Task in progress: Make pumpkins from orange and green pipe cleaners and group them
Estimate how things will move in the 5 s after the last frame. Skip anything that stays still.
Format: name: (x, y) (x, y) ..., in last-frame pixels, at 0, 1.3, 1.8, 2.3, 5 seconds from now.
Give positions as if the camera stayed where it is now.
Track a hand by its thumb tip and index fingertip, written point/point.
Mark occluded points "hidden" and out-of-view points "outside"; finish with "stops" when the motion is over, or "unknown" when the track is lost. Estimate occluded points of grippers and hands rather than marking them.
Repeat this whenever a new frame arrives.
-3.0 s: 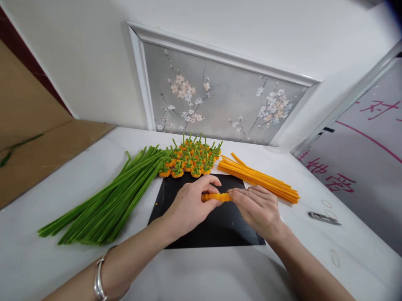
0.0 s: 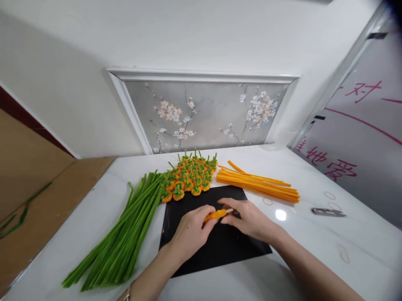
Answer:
coiled orange pipe cleaner: (216, 215) (212, 228) (203, 229) (196, 224) hidden
thin wooden stick: (229, 211) (223, 224) (222, 222) (244, 197) hidden
left hand: (213, 218)/(218, 217) (218, 232)/(219, 235) (209, 228)/(206, 239) (205, 226)/(207, 229) unknown
right hand: (223, 216)/(218, 207) (224, 222)/(222, 226) (232, 216)/(231, 222) (264, 199)/(263, 201) (164, 222)/(151, 214)

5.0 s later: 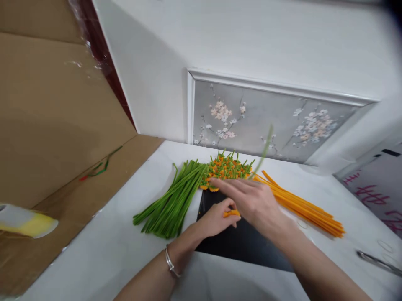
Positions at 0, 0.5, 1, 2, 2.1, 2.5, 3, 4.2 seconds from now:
coiled orange pipe cleaner: hidden (227, 202) (234, 210) (236, 208) (234, 207) (235, 209) (236, 204) (237, 210)
green pipe cleaner: (258, 166) (273, 212) (279, 219) (284, 223) (277, 219) (267, 213) (263, 209) (259, 209)
right hand: (223, 195)/(213, 185) (257, 208)/(250, 207) (251, 211)/(246, 211) (255, 213)/(250, 207) (256, 214)/(251, 203) (258, 211)/(251, 211) (263, 209)/(255, 203) (264, 209)/(258, 209)

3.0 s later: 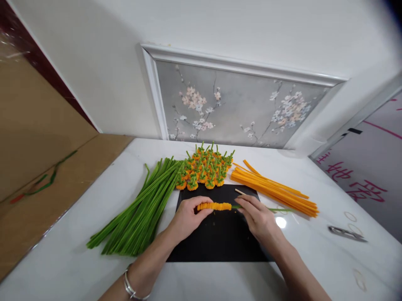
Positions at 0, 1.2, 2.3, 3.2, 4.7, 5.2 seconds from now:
coiled orange pipe cleaner: (214, 206) (216, 212) (213, 233) (211, 226) (214, 200) (216, 202)
green pipe cleaner: (242, 207) (238, 208) (230, 214) (225, 214) (230, 201) (233, 207)
left hand: (211, 208)/(213, 204) (216, 218)/(220, 205) (229, 224)/(230, 227) (223, 211)/(222, 225) (211, 210)/(214, 189) (217, 211)/(216, 193)
right hand: (242, 207)/(234, 201) (243, 207)/(238, 207) (239, 207)/(232, 211) (241, 208)/(235, 212) (233, 221)/(224, 225) (240, 216)/(231, 214)

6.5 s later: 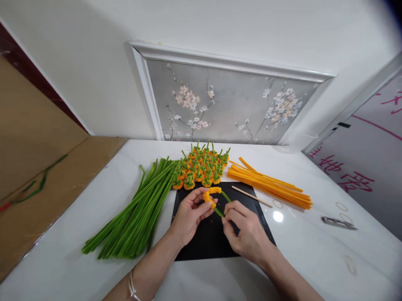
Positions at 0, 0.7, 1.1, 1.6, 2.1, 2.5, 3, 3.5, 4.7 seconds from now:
coiled orange pipe cleaner: (209, 194) (214, 196) (211, 197) (215, 198) (216, 200) (220, 201) (219, 201) (218, 204) (214, 202)
green pipe cleaner: (226, 196) (230, 194) (230, 196) (231, 196) (233, 199) (236, 201) (233, 199) (232, 199) (211, 223)
left hand: (213, 203)/(207, 191) (216, 203)/(212, 194) (210, 199)/(207, 192) (214, 202)/(211, 198) (213, 202)/(210, 200) (221, 209)/(214, 205) (218, 206)/(217, 190) (214, 205)/(216, 202) (214, 202)/(212, 199)
right hand: (226, 219)/(224, 225) (223, 215)/(218, 219) (224, 220)/(216, 217) (221, 218)/(214, 214) (226, 222)/(214, 214) (226, 224)/(217, 217) (231, 218)/(226, 211) (233, 220)/(225, 212) (226, 219)/(218, 220)

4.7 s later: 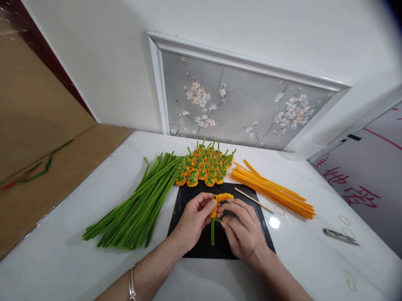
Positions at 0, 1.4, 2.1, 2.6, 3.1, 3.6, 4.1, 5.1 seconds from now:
coiled orange pipe cleaner: (218, 201) (231, 224) (218, 229) (220, 230) (216, 219) (218, 226) (217, 218) (222, 221)
green pipe cleaner: (214, 222) (222, 244) (216, 244) (227, 214) (225, 208) (224, 214) (224, 209) (231, 220)
left hand: (218, 201)/(216, 198) (228, 215)/(228, 217) (233, 222)/(235, 228) (231, 222)/(233, 228) (220, 201)/(227, 208) (224, 213)/(222, 223) (223, 204)/(220, 210) (222, 228)/(230, 220)
right hand: (229, 220)/(220, 220) (234, 207)/(235, 215) (232, 206)/(231, 211) (252, 195)/(254, 200) (238, 211)/(231, 201) (235, 214)/(228, 217) (230, 219)/(223, 206) (236, 219)/(231, 222)

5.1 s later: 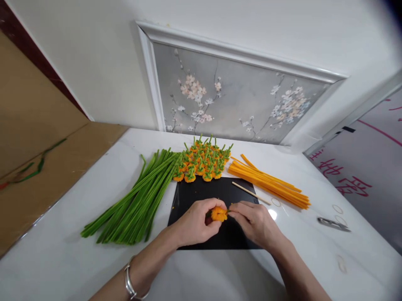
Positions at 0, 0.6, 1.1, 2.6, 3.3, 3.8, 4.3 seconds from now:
coiled orange pipe cleaner: (219, 215) (216, 211) (210, 219) (220, 205) (225, 204) (219, 210) (215, 207)
green pipe cleaner: (228, 213) (224, 207) (222, 210) (229, 205) (235, 222) (228, 225) (227, 205)
left hand: (219, 221)/(227, 213) (226, 229)/(226, 203) (223, 215)/(222, 222) (222, 214)/(222, 202) (222, 209)/(222, 201) (225, 215)/(221, 203) (223, 211)/(221, 203)
right hand: (233, 212)/(228, 215) (228, 209)/(227, 215) (229, 209)/(231, 218) (230, 207)/(223, 201) (233, 199)/(229, 203) (226, 204)/(224, 212) (224, 208)/(220, 208)

